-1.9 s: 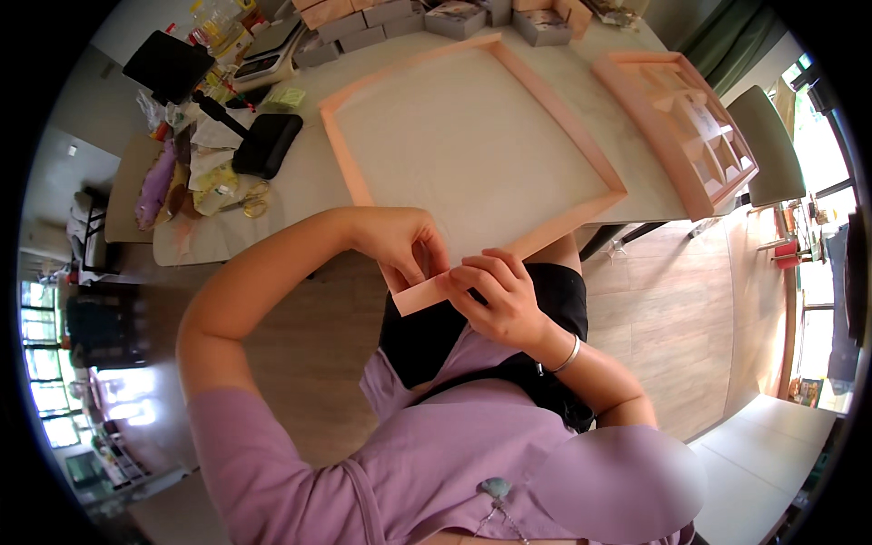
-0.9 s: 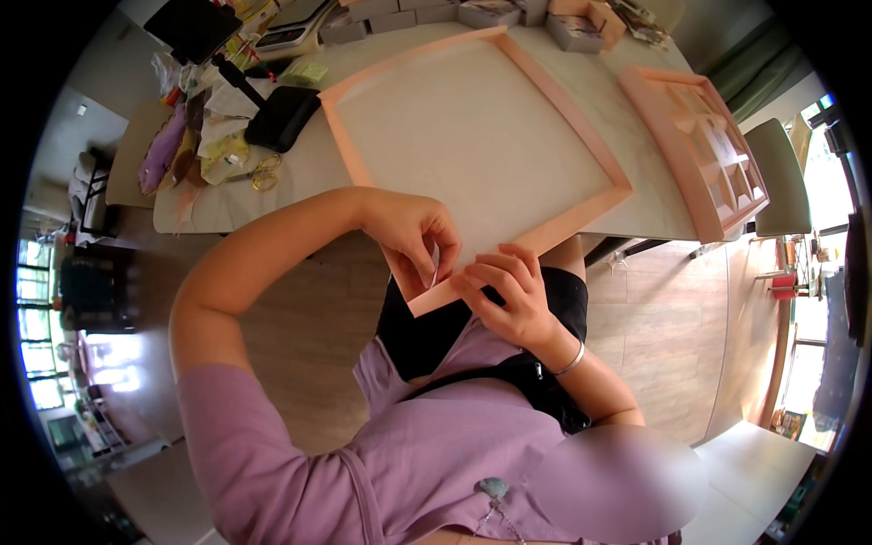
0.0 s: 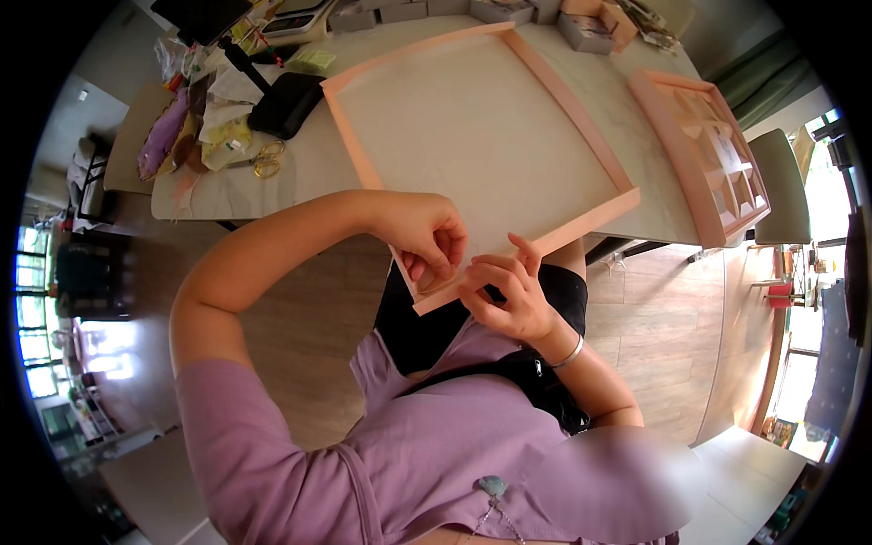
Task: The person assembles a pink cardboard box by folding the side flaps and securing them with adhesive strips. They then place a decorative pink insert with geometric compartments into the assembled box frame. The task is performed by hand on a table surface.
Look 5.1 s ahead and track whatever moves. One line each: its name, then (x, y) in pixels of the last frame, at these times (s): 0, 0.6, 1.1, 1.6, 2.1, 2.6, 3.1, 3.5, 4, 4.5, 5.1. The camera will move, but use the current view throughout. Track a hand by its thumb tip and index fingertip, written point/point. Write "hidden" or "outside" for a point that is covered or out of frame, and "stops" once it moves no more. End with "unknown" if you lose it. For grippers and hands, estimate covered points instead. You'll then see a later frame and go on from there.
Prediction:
shallow pink cardboard box tray with white interior: (470, 147) (467, 144) (461, 144) (451, 145) (451, 142) (451, 145) (462, 145) (459, 147) (459, 148) (465, 154) (484, 152)
left hand: (445, 275)/(446, 272) (403, 277)/(406, 270) (401, 313)/(392, 272) (395, 280)/(397, 266) (397, 264)/(400, 261) (408, 278)/(395, 269) (413, 290)/(403, 276) (418, 286)/(404, 276) (432, 264)/(408, 260) (460, 265)/(436, 261) (514, 266)/(509, 260)
right hand: (471, 287)/(465, 294) (473, 281)/(463, 273) (452, 286)/(442, 277) (441, 292)/(415, 275) (440, 286)/(415, 270) (442, 285)/(427, 275) (432, 283)/(436, 280) (472, 270)/(481, 264) (496, 257)/(518, 253) (540, 270)/(569, 257) (554, 255)/(557, 261)

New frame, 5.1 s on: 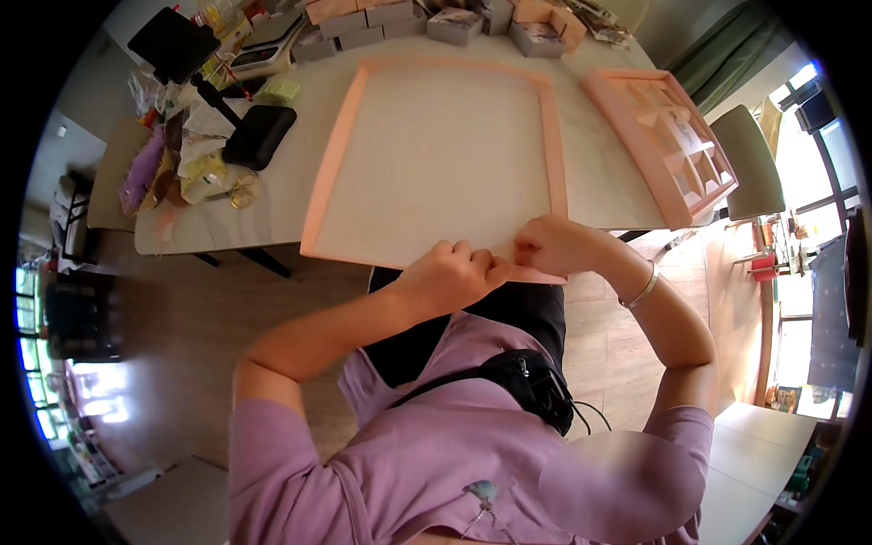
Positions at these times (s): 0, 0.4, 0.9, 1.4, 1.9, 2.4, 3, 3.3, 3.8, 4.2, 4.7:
shallow pink cardboard box tray with white interior: (444, 166) (443, 167) (449, 165) (457, 177) (458, 167) (462, 170) (454, 162) (452, 154) (458, 153) (468, 146) (453, 139)
left hand: (484, 271)/(477, 266) (493, 274)/(486, 267) (491, 278)/(482, 273) (439, 294)/(434, 290) (452, 326)/(431, 297) (464, 314)/(431, 292) (423, 288)/(396, 275) (422, 280)/(385, 280) (395, 259)/(369, 251) (408, 240)/(369, 228) (381, 206)/(345, 202)
right hand: (522, 256)/(526, 262) (515, 263)/(523, 256) (535, 285)/(547, 282) (508, 333)/(523, 317) (474, 302)/(480, 289) (495, 301)/(491, 286) (510, 255)/(513, 249) (486, 254)/(496, 243) (502, 247)/(532, 232) (491, 241)/(522, 232) (480, 243)/(518, 240)

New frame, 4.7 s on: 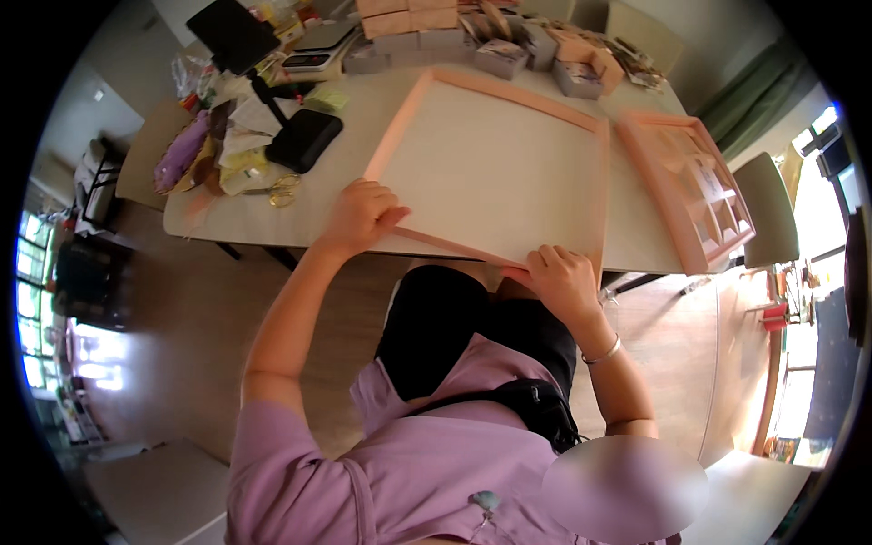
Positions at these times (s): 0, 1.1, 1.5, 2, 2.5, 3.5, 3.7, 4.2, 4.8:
shallow pink cardboard box tray with white interior: (493, 170) (488, 172) (495, 172) (489, 173) (497, 175) (495, 178) (501, 180) (507, 190) (495, 195)
left hand: (418, 226)/(383, 217) (465, 252)/(442, 235) (387, 155)/(372, 149) (370, 199)/(374, 163) (378, 205)/(377, 175) (364, 210)/(376, 181) (372, 212)/(379, 180) (381, 225)/(389, 189) (370, 207)/(376, 177)
right hand: (507, 273)/(543, 274) (494, 270)/(529, 275) (495, 269)/(529, 275) (493, 277)/(530, 281) (433, 217)/(444, 221) (369, 197)/(390, 203) (381, 164)/(391, 183) (417, 131)/(419, 140) (514, 106)/(526, 97)

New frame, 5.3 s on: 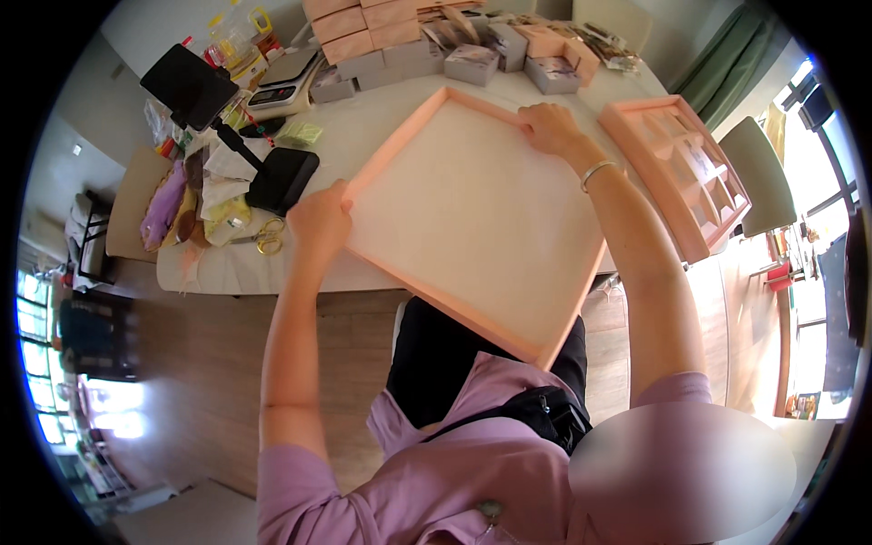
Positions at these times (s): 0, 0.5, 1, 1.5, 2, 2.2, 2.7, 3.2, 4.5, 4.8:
shallow pink cardboard box tray with white interior: (473, 215) (468, 219) (472, 224) (477, 220) (481, 222) (482, 222) (482, 216) (489, 202) (498, 189) (503, 185)
left hand: (344, 206)/(342, 192) (374, 153)/(360, 155) (391, 142)/(377, 142) (425, 120)/(411, 124) (429, 119)/(417, 122) (427, 119)/(418, 116) (570, 305)/(551, 291) (545, 274)/(535, 279) (451, 288)/(442, 289) (457, 292)/(466, 276)
right hand: (526, 127)/(527, 126) (533, 138)/(543, 141) (565, 162)/(561, 152) (569, 163)/(571, 159) (585, 190)/(590, 185) (590, 194)/(591, 188) (593, 189)/(597, 185) (597, 191)/(603, 186) (555, 252)/(563, 253) (506, 261)/(514, 262)

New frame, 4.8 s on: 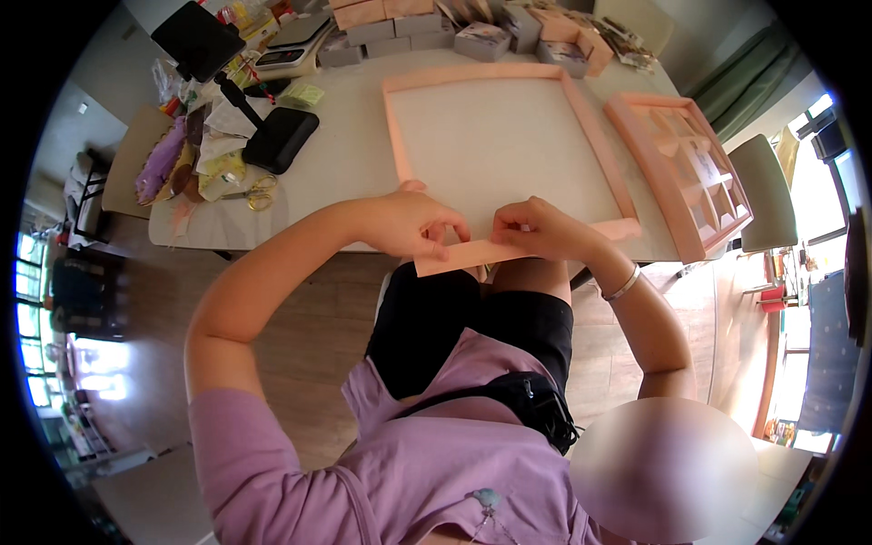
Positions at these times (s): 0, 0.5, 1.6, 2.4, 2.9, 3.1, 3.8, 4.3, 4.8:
shallow pink cardboard box tray with white interior: (499, 159) (500, 146) (492, 150) (486, 150) (487, 150) (483, 151) (489, 157) (488, 160) (482, 167)
left hand: (441, 262)/(452, 248) (418, 274)/(435, 228) (430, 270)/(413, 241) (427, 263)/(419, 227) (434, 264)/(421, 252) (437, 261)/(427, 254) (435, 269)/(420, 260) (437, 274)/(423, 270) (446, 275)/(429, 268)
right hand: (495, 236)/(503, 238) (497, 218)/(520, 228) (490, 230)/(503, 228) (426, 245)/(436, 249) (431, 247)/(444, 243) (448, 255)/(457, 244) (444, 251)/(451, 250) (438, 255)/(439, 250) (466, 271)/(467, 267)

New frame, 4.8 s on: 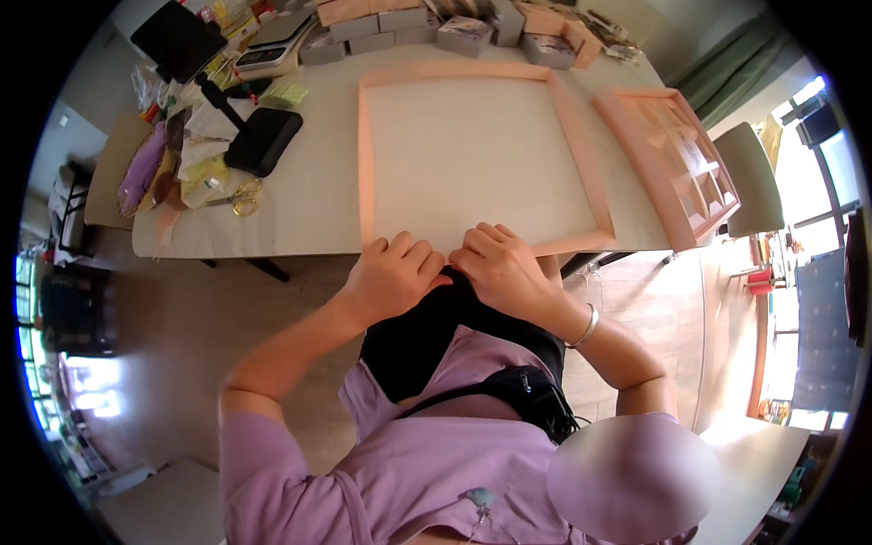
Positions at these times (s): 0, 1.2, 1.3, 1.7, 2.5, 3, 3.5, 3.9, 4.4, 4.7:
shallow pink cardboard box tray with white interior: (474, 163) (463, 178) (459, 179) (467, 184) (482, 215) (497, 206) (501, 194) stops
pink insert with geometric compartments: (672, 163) (672, 163) (672, 163) (672, 163) (672, 163) (672, 163) (673, 155) (693, 153) (653, 77) (580, 81)
left hand: (441, 274)/(424, 267) (468, 287)/(439, 278) (471, 287)/(440, 278) (473, 297)/(444, 286) (475, 326)/(448, 314) (473, 320)/(449, 302) (486, 308)/(457, 294) (488, 300)/(460, 285) (499, 294)/(475, 277) (500, 290)/(476, 275)
right hand: (461, 269)/(462, 264) (526, 280)/(559, 272) (558, 217)/(587, 216) (578, 195)/(593, 182) (464, 95)/(479, 91) (499, 105)/(522, 104) (655, 173)/(675, 179) (706, 194)/(728, 201) (785, 185)/(782, 163) (694, 173)/(720, 163)

